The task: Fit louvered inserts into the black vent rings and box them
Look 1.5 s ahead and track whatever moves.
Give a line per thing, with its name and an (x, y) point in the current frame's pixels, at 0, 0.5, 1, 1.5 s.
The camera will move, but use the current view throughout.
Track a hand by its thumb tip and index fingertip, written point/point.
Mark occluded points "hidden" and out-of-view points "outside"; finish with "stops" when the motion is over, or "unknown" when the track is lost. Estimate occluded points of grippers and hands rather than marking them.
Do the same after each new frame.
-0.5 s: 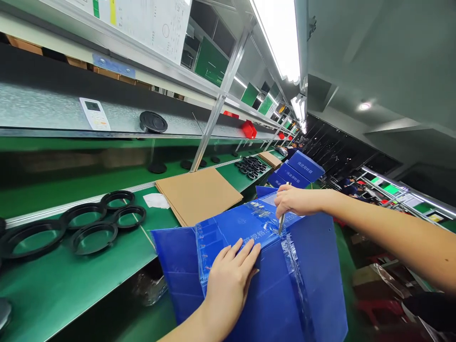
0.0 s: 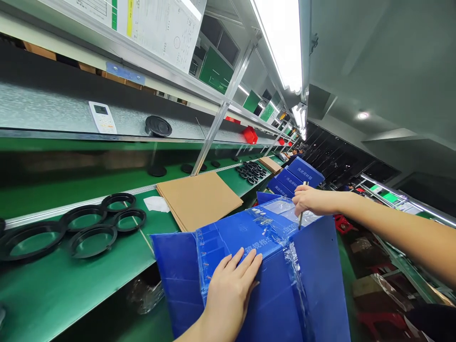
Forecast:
blue corrugated plastic box: (260, 276) (278, 289) (310, 334) outside
small metal snips: (301, 217) (317, 224) (325, 222) (329, 226)
left hand: (250, 274)/(262, 257) (276, 273)/(278, 263) (293, 301)/(272, 286) (297, 314)/(276, 297)
right hand: (307, 205)/(300, 218) (308, 224)/(308, 230) (316, 226)/(318, 233) (328, 236)/(322, 234)

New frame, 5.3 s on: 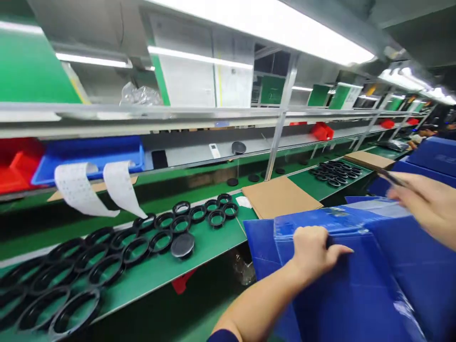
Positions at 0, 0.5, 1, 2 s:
blue corrugated plastic box: (356, 276) hidden hidden outside
small metal snips: hidden (229, 209) (241, 189) hidden

